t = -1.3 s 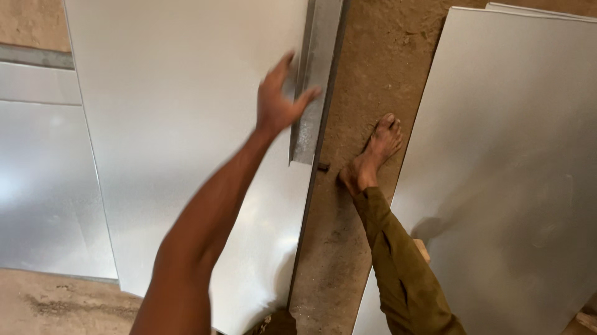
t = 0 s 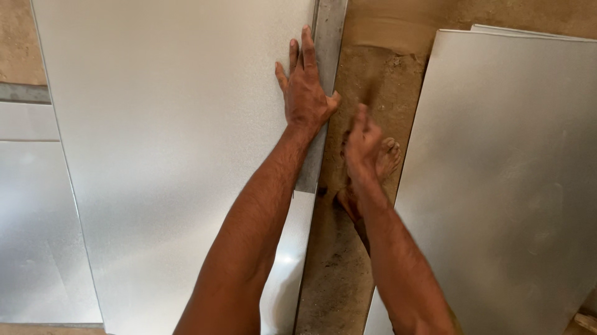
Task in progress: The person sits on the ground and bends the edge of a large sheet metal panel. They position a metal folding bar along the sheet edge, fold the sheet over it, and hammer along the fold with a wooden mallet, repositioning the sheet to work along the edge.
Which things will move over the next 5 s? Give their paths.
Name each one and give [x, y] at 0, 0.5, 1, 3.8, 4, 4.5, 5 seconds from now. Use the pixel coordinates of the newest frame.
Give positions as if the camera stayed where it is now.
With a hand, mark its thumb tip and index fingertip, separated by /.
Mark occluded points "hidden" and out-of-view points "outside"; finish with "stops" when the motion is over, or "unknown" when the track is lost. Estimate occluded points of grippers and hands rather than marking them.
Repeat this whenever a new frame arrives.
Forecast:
metal folding bar: [322, 86] [322, 83] [320, 94] [325, 112] [327, 112] [327, 97] [328, 86]
wooden mallet: [381, 51] [484, 36] [397, 81] [356, 191] [403, 215] [425, 182] [487, 170]
left hand: [338, 93]/[305, 28] [345, 87]/[308, 27] [324, 58]/[318, 30] [333, 57]/[331, 40] [331, 56]/[325, 34] [332, 57]/[320, 28] [330, 54]/[318, 25]
right hand: [373, 108]/[357, 127] [411, 106]/[387, 129] [381, 152]/[362, 167] [349, 248]/[341, 252] [344, 230]/[338, 239] [353, 195]/[343, 207] [385, 156]/[366, 180]

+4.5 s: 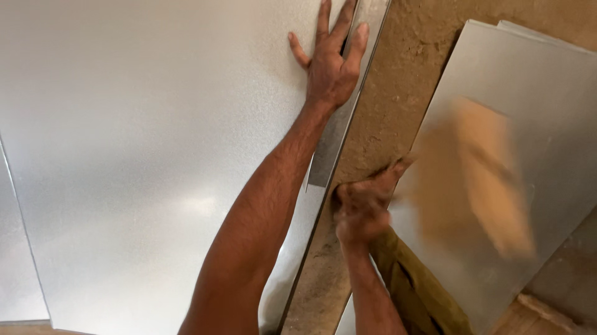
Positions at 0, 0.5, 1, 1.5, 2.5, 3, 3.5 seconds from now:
metal folding bar: [349, 82] [354, 69] [356, 62] [357, 64] [332, 75] outside outside
wooden mallet: [452, 184] [525, 179] outside outside [378, 75] [384, 84] [452, 29]
left hand: [365, 36]/outside [365, 33]/outside [367, 31]/outside [367, 31]/outside [329, 35]/outside outside [395, 7]/outside
right hand: [374, 193]/[357, 203] [415, 155]/[388, 178] [469, 138]/[428, 144] [448, 94]/[415, 126] [385, 147]/[357, 172] [331, 141]/[340, 153] [411, 96]/[390, 107]

